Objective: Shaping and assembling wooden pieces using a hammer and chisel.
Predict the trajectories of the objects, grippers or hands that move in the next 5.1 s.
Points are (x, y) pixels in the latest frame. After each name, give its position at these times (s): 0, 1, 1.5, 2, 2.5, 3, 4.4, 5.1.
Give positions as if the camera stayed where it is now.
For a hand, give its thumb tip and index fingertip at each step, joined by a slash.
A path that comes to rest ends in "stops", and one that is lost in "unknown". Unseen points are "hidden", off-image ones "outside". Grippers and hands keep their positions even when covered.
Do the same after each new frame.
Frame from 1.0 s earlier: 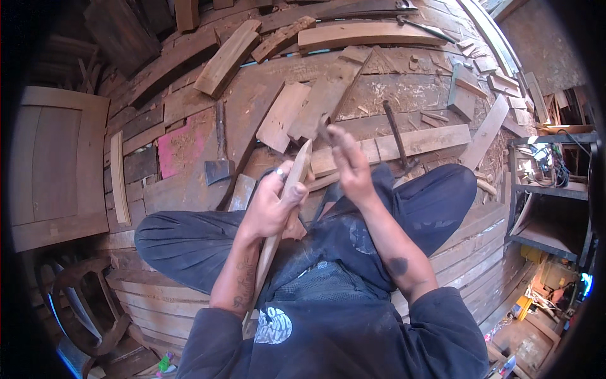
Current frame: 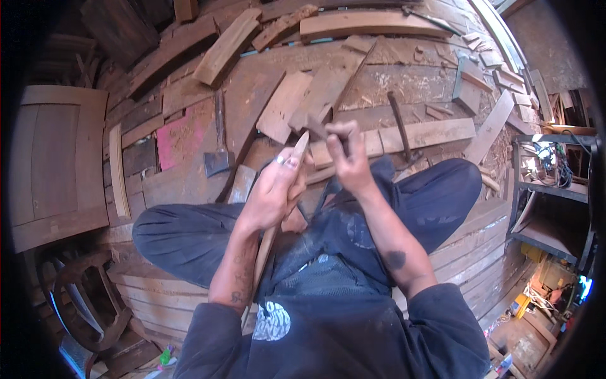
folded brown sandpaper: (322, 131) (309, 137) (307, 142) (307, 144) (308, 142) (307, 140) (301, 143) (301, 147)
left hand: (293, 159)/(310, 168) (293, 158)/(306, 171) (293, 158)/(306, 170) (292, 157)/(303, 168) (293, 159)/(305, 171) (295, 159)/(307, 171) (280, 162)/(292, 150) (288, 164)/(298, 147)
right hand: (328, 139)/(329, 131) (314, 144)/(319, 136) (312, 149)/(315, 142) (311, 151)/(314, 143) (314, 148)/(317, 139) (313, 144)/(318, 138) (306, 150)/(312, 140) (307, 153)/(313, 141)

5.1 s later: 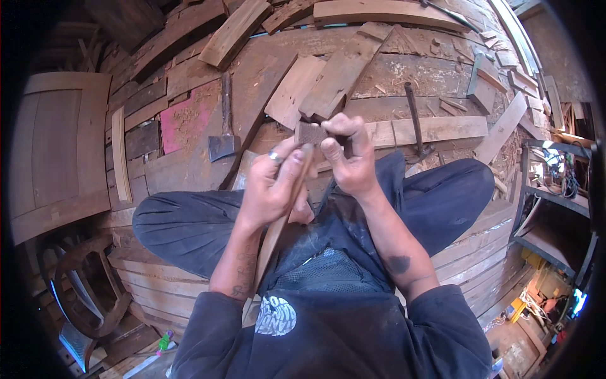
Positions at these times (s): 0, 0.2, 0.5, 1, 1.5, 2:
folded brown sandpaper: (315, 135) (316, 131) (316, 133) (335, 119) (312, 131) (320, 134)
left hand: (301, 153)/(312, 135) (305, 153)/(316, 136) (304, 156)/(315, 138) (287, 149)/(303, 129) (290, 147)/(303, 142) (295, 152)/(311, 145)
right hand: (321, 142)/(328, 129) (321, 140)/(329, 128) (321, 141)/(330, 130) (335, 130)/(340, 125) (319, 139)/(324, 129) (327, 144)/(329, 133)

